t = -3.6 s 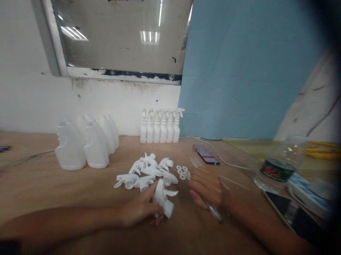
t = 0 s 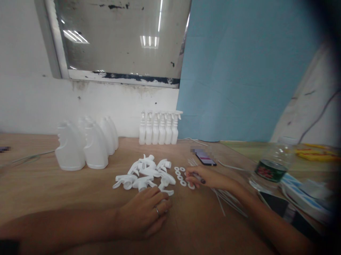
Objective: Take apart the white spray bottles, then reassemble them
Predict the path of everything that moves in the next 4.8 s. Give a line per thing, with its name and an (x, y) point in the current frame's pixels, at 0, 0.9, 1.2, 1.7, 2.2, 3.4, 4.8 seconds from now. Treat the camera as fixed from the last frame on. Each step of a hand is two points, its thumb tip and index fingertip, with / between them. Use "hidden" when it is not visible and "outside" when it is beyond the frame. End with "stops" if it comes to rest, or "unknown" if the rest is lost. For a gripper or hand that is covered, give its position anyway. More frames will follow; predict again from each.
metal pick tool: (198, 177) (193, 176) (193, 177) (194, 178) (193, 176) (191, 167) (190, 153)
white trigger spray head: (143, 115) (143, 115) (143, 115) (143, 115) (143, 115) (143, 115) (132, 99)
white plastic bottle: (142, 134) (142, 134) (142, 134) (142, 134) (142, 134) (146, 134) (140, 125)
left hand: (163, 218)/(172, 207) (163, 218)/(172, 207) (164, 218)/(172, 207) (163, 217)/(172, 207) (164, 218)/(172, 207) (154, 129)/(154, 126) (142, 110)/(137, 107)
right hand: (185, 178)/(191, 183) (194, 184)/(190, 176) (194, 185)/(190, 176) (193, 187)/(190, 176) (193, 182)/(190, 176) (184, 164)/(186, 166) (179, 150)/(182, 152)

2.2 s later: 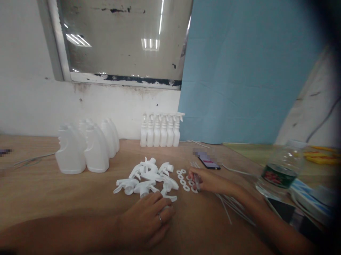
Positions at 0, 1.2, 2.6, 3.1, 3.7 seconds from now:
metal pick tool: (197, 181) (195, 172) (193, 156) (193, 133) (192, 132)
white trigger spray head: (144, 116) (144, 116) (133, 102) (181, 117) (180, 119)
white plastic bottle: (144, 136) (148, 136) (142, 128) (154, 164) (152, 168)
left hand: (166, 226)/(175, 215) (156, 132)/(155, 129) (143, 112)/(139, 109) (179, 150)/(167, 135) (163, 177)/(161, 145)
right hand: (196, 188)/(193, 181) (187, 168)/(189, 170) (182, 153)/(184, 156) (178, 130)/(176, 129) (173, 127)/(180, 136)

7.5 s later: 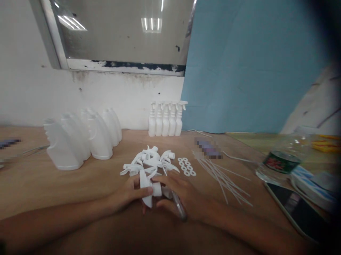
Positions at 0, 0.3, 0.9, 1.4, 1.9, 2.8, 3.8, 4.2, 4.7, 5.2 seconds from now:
metal pick tool: (175, 200) (194, 191) (175, 209) (183, 207) (181, 203) (197, 186) (221, 192) (237, 201) (222, 194) (230, 159)
white trigger spray head: (149, 188) (146, 184) (142, 185) (144, 198) (140, 201) (139, 184) (142, 199) stops
white trigger spray head: (153, 106) (153, 106) (153, 106) (153, 106) (153, 106) (153, 106) (153, 106) (153, 106) (155, 107) (139, 88)
white plastic bottle: (152, 125) (152, 125) (152, 125) (152, 125) (152, 125) (152, 125) (152, 125) (154, 128) (154, 127) (146, 117)
white ring gasket: hidden hidden hidden hidden (157, 203) hidden (191, 180) stops
left hand: (152, 189)/(154, 186) (144, 183)/(150, 176) (147, 172)/(147, 188) (152, 183)/(152, 189) (151, 184)/(151, 186) (144, 182)/(144, 180) (142, 184)/(128, 193) (156, 128)/(154, 124) (159, 117)/(156, 114) (150, 103)/(145, 98)
right hand: (160, 201)/(155, 181) (180, 185)/(168, 179) (165, 198)/(158, 199) (170, 204)/(164, 209) (165, 204)/(164, 209) (182, 178)/(171, 180) (203, 182)/(198, 187) (219, 186)/(210, 190) (225, 185)/(216, 195) (206, 140)/(196, 153)

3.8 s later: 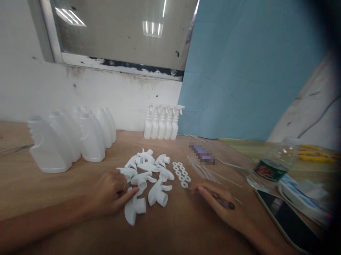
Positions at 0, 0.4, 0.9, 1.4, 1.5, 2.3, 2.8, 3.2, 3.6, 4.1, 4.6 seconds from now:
metal pick tool: (216, 198) (232, 209) (217, 202) (227, 166) (199, 142) (175, 120) (169, 128) (188, 122) (215, 138) (216, 143) (206, 151)
white trigger spray head: (150, 108) (150, 108) (153, 108) (137, 86) (144, 80) hidden hidden (199, 97) (201, 126) (200, 132) (201, 138)
white plastic bottle: (148, 127) (150, 129) (150, 129) (143, 118) (144, 124) (133, 164) (104, 185) (89, 161) (83, 153) (84, 148) (83, 148)
thin plastic dip tube: hidden hidden hidden hidden hidden hidden hidden (166, 122) (212, 159) (213, 166) (217, 174)
left hand: (135, 189)/(119, 199) (152, 130)/(150, 125) (156, 119)/(153, 115) (148, 104)/(142, 99) (149, 106)/(141, 101) (136, 167)/(141, 140) unknown
right hand: (199, 188)/(193, 193) (215, 193)/(205, 197) (221, 192)/(211, 202) (204, 145)/(192, 158) (186, 129)/(178, 138) (150, 120)/(154, 125) (147, 132)/(144, 128) (190, 106)/(189, 108) (204, 130)/(203, 130) (203, 136)/(207, 140) (199, 142)/(204, 144)

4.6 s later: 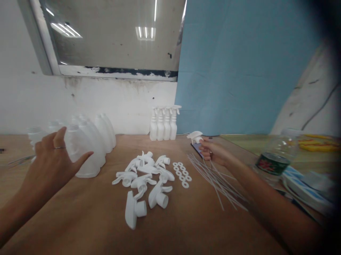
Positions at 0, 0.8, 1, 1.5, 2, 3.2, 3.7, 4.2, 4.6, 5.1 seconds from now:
metal pick tool: (205, 149) (203, 160) (194, 177) (182, 180) (180, 169) (175, 181) (178, 182) (173, 194) stops
white trigger spray head: (159, 196) (159, 196) (159, 196) (159, 196) (159, 196) (151, 179) (154, 177) stops
white trigger spray head: (134, 209) (134, 209) (134, 209) (133, 197) (134, 185) (137, 179) (137, 178) (136, 176) stops
white trigger spray head: (195, 137) (188, 137) (172, 151) (161, 158) (161, 149) (156, 161) (159, 163) (152, 184) (152, 183) (151, 187)
thin plastic dip tube: (216, 171) (213, 180) hidden hidden hidden hidden hidden hidden hidden hidden
white trigger spray head: (126, 177) (126, 177) (121, 175) (115, 176) (118, 168) (124, 158) (125, 157) (127, 156) stops
white trigger spray head: (142, 183) (142, 183) (142, 183) (141, 178) (140, 168) hidden hidden hidden hidden hidden
white trigger spray head: (166, 175) (166, 175) (166, 175) (159, 174) (155, 165) hidden hidden hidden hidden hidden
left hand: (92, 148)/(64, 125) (144, 241)/(148, 179) (142, 238)/(147, 177) (142, 225)/(143, 172) (145, 202)/(141, 163) (148, 194)/(142, 161) (148, 198)/(142, 160) (152, 214)/(151, 173) (156, 204)/(160, 174) (158, 199)/(159, 181)
right hand: (197, 141)/(202, 142) (193, 142)/(191, 141) (179, 155)/(176, 154) (167, 162)/(162, 157) (167, 153)/(165, 152) (164, 161)/(161, 166) (168, 160)/(164, 168) (161, 172)/(161, 190) (160, 176)/(158, 195) (164, 171)/(159, 201)

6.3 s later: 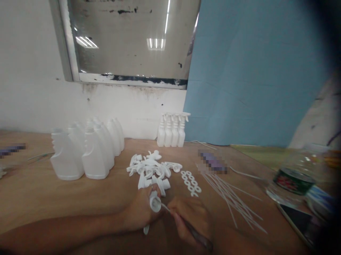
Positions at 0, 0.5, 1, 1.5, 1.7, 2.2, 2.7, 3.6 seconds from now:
metal pick tool: (188, 226) (190, 218) (191, 219) (197, 240) (188, 212) (178, 198) (175, 229) (222, 194)
white trigger spray head: (154, 203) (156, 210) (155, 208) (155, 212) (154, 209) (149, 199) (149, 199) (156, 222)
white ring gasket: hidden hidden hidden hidden hidden (150, 198) (149, 201) (201, 197)
left hand: (161, 211)/(156, 200) (163, 219)/(159, 207) (161, 218)/(157, 205) (162, 222)/(158, 209) (161, 220)/(158, 206) (164, 216)/(158, 199) (164, 210)/(156, 197) (158, 232)/(165, 220)
right hand: (175, 212)/(170, 220) (177, 209)/(181, 225) (180, 205)/(177, 222) (177, 225)/(184, 241) (178, 195)/(177, 216) (177, 183)/(173, 197) (165, 229)/(160, 224) (206, 180)/(210, 201)

